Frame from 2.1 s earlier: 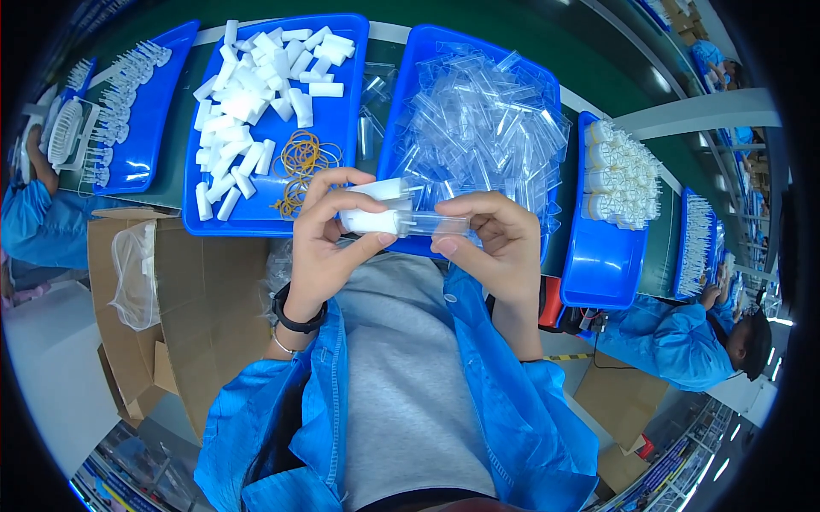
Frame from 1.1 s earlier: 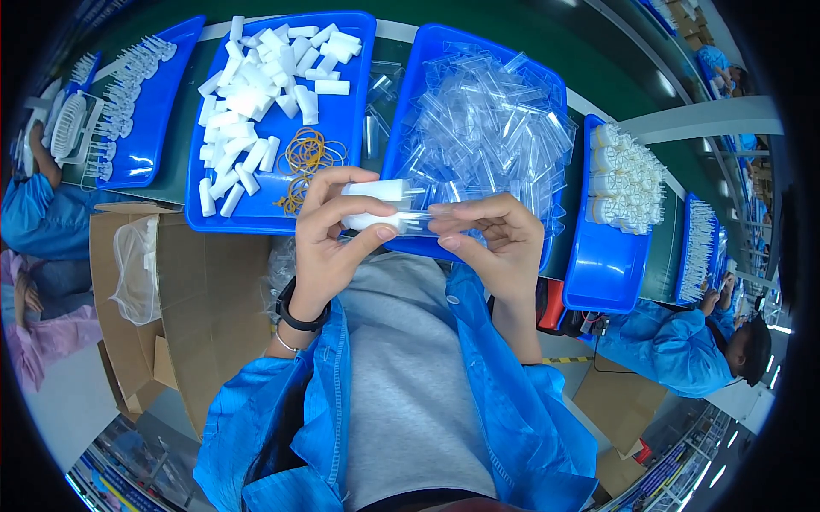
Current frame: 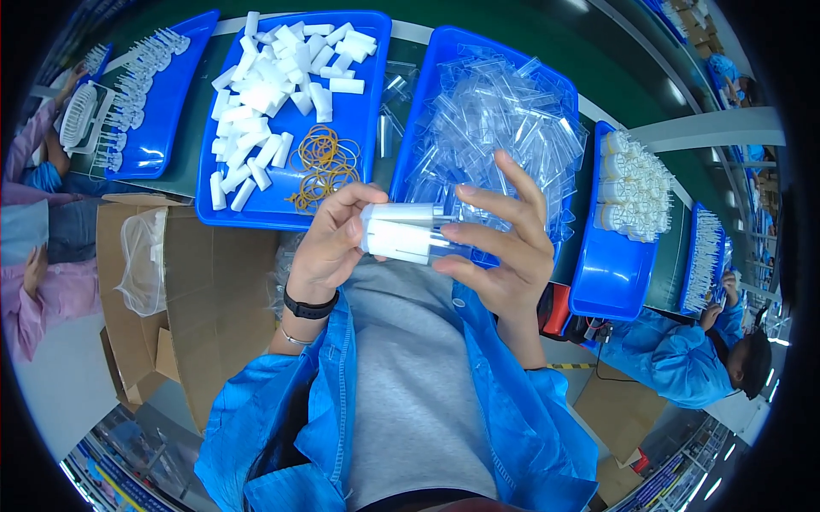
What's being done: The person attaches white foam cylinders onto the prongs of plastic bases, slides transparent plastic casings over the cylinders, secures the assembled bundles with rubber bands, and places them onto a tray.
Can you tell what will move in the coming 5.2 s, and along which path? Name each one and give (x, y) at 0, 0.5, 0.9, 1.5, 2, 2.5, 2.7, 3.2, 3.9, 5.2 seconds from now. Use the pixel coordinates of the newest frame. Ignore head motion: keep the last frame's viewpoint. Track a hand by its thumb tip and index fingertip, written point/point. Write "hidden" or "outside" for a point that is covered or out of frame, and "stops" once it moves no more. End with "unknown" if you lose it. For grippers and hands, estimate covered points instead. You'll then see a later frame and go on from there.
pronged base with white foam cylinders: (400, 232) (419, 226) (382, 224) (378, 219) (384, 214) (394, 213) (393, 212) (399, 213) (394, 214) (409, 234)
transparent plastic casing: (416, 242) (425, 226) hidden hidden hidden hidden hidden hidden hidden hidden
transparent plastic casing: hidden hidden hidden hidden hidden (468, 227) (463, 223) (454, 223) (438, 228) (420, 235)
left hand: (345, 224)/(382, 193) (388, 226)/(404, 194) (361, 234)/(366, 189) (350, 220)/(361, 188) (358, 217)/(365, 180) (376, 213)/(372, 190) (378, 210)/(372, 193) (386, 217)/(390, 200) (400, 239)/(392, 209) (368, 239)/(390, 196)
right hand: (435, 267)/(446, 229) (433, 245)/(436, 212) (513, 209)/(515, 190) (527, 209)/(545, 182) (534, 211)/(564, 197) (451, 246)/(460, 214) (455, 244)/(457, 211) (449, 242)/(464, 205) (437, 249)/(452, 214) (437, 258)/(445, 218)

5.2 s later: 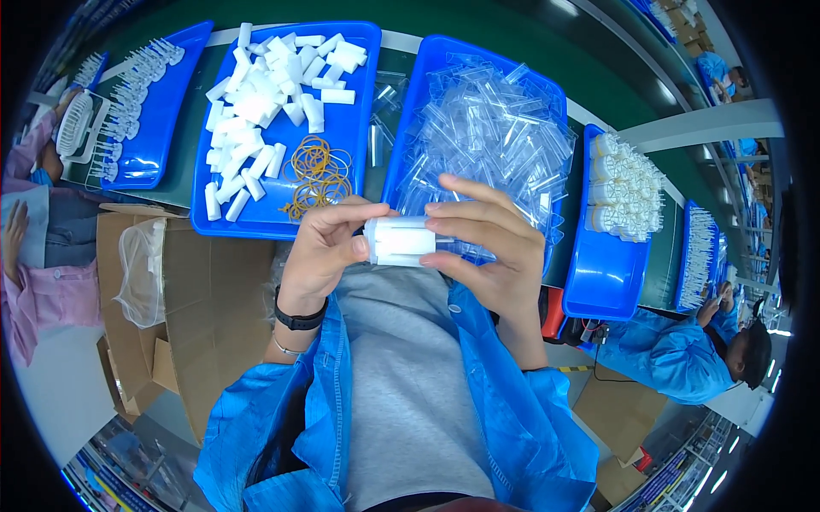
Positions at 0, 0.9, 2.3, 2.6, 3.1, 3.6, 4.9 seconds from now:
pronged base with white foam cylinders: (401, 242) (371, 225) (401, 226) (395, 222) (401, 223) (402, 230) (399, 237)
transparent plastic casing: hidden (518, 208) (451, 234) (447, 235) (443, 236) (434, 236) (408, 239)
left hand: (361, 247)/(381, 205) (342, 230)/(349, 195) (399, 250)/(391, 211) (394, 244)/(386, 214) (401, 245)/(397, 215) (406, 239)/(403, 220) (343, 224)/(379, 201)
right hand: (429, 264)/(435, 225) (521, 224)/(533, 203) (440, 250)/(457, 203) (447, 252)/(468, 210) (441, 257)/(456, 220) (443, 258)/(463, 228) (408, 261)/(413, 228)

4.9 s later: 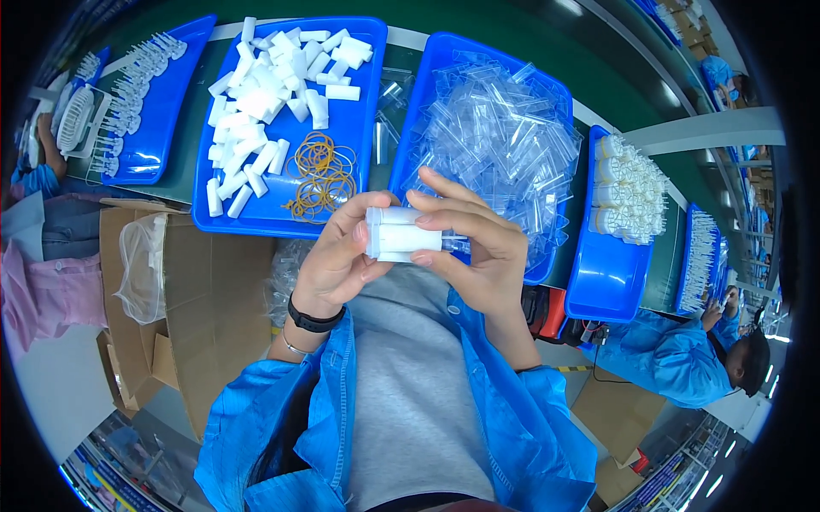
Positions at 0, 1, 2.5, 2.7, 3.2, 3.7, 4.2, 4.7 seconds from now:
pronged base with white foam cylinders: (404, 236) (411, 216) (395, 214) (395, 212) (405, 229) stops
transparent plastic casing: (413, 238) (413, 213) hidden hidden hidden hidden hidden hidden
transparent plastic casing: hidden hidden (466, 214) (493, 218) (462, 235) (464, 228) (450, 233) (442, 228)
left hand: (347, 222)/(384, 198) (381, 229)/(382, 190) (394, 240)/(374, 189) (394, 237)/(367, 190) (398, 247)/(388, 209) (407, 253)/(395, 210) (407, 240)/(401, 213) (398, 231)/(398, 209)
right hand: (412, 260)/(418, 227) (444, 225)/(450, 181) (466, 230)/(475, 200) (482, 235)/(495, 204) (463, 250)/(469, 220) (449, 236)/(463, 216) (442, 249)/(456, 225) (437, 252)/(440, 212)

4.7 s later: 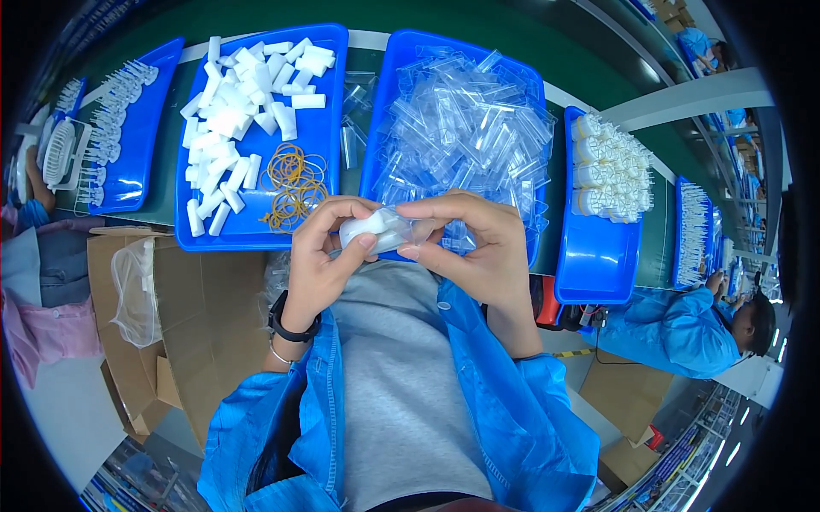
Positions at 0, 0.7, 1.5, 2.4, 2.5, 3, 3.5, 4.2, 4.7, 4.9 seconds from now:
pronged base with white foam cylinders: (374, 230) (372, 236) (372, 231) (359, 222) (352, 223) (359, 243) (373, 248) (370, 238) (355, 240) (349, 243)
transparent plastic casing: (410, 228) (407, 225) (411, 223) (415, 217) (409, 219) (394, 233) (382, 239) hidden hidden hidden
left hand: (372, 234)/(369, 212) (368, 235)/(368, 216) (368, 233)/(366, 211) (315, 223)/(332, 178) (308, 222)/(333, 183) (312, 240)/(336, 211) (328, 240)/(351, 220) (388, 263)/(370, 197) (387, 246)/(366, 211) (385, 252)/(365, 222)
right hand: (408, 252)/(405, 212) (409, 242)/(414, 224) (423, 239)/(427, 201) (425, 240)/(427, 205) (421, 240)/(424, 205) (404, 253)/(401, 220) (393, 265)/(386, 222) (355, 271)/(358, 194) (346, 276)/(346, 214) (347, 283)/(343, 215)

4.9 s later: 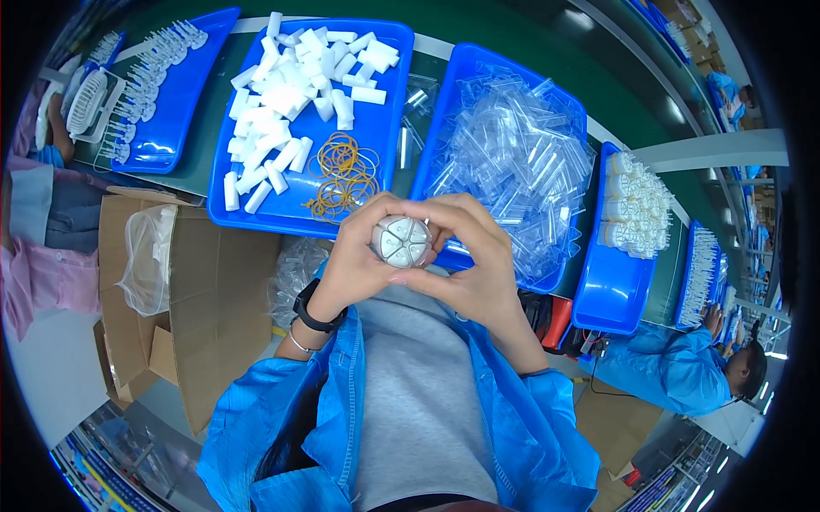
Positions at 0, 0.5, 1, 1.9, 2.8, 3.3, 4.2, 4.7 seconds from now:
pronged base with white foam cylinders: (402, 241) (321, 230) (296, 231) (356, 226) (376, 261) (381, 228) (382, 252) (441, 262)
orange rubber band: hidden hidden (361, 202) (442, 226) (425, 238) (394, 229) (437, 242) (425, 254)
left hand: (431, 254)/(418, 222) (368, 235)/(354, 217) (346, 230)/(332, 216) (390, 232)/(374, 210) (416, 263)/(393, 246) (411, 256)/(393, 230) (426, 266)/(407, 245) (427, 244)/(428, 217)
right hand: (397, 278)/(408, 212) (412, 206)/(408, 174) (377, 210)/(382, 198) (431, 217)/(444, 158) (409, 218)/(402, 198) (436, 260)/(406, 248) (512, 234)/(502, 216) (414, 262)/(423, 240)

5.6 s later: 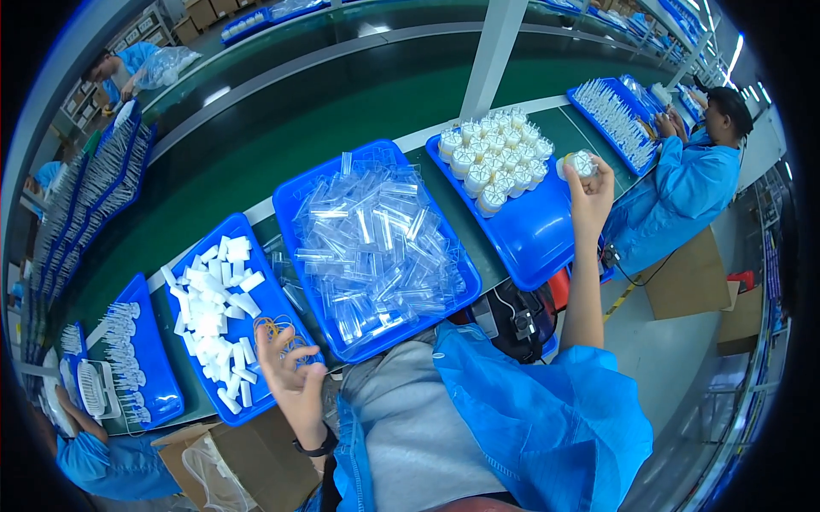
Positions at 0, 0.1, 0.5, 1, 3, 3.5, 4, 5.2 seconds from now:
pronged base with white foam cylinders: (578, 166) (572, 170) (548, 167) (538, 171) stops
bare pronged plastic base: hidden hidden hidden hidden (168, 355) (237, 379) (256, 379) (296, 365)
left hand: (325, 363)/(262, 329) (309, 364)/(250, 335) (313, 361)/(268, 333) (272, 371)/(251, 352) (172, 369)/(156, 347) (224, 406)/(219, 367) (243, 405)/(243, 370) (295, 383)/(279, 356)
right hand: (571, 166)/(591, 154) (568, 169)/(583, 161) (546, 174)/(557, 157) (552, 206)/(557, 198) (394, 244)/(383, 217) (278, 318)/(263, 302) (253, 301)/(246, 288) (333, 343)/(307, 337)

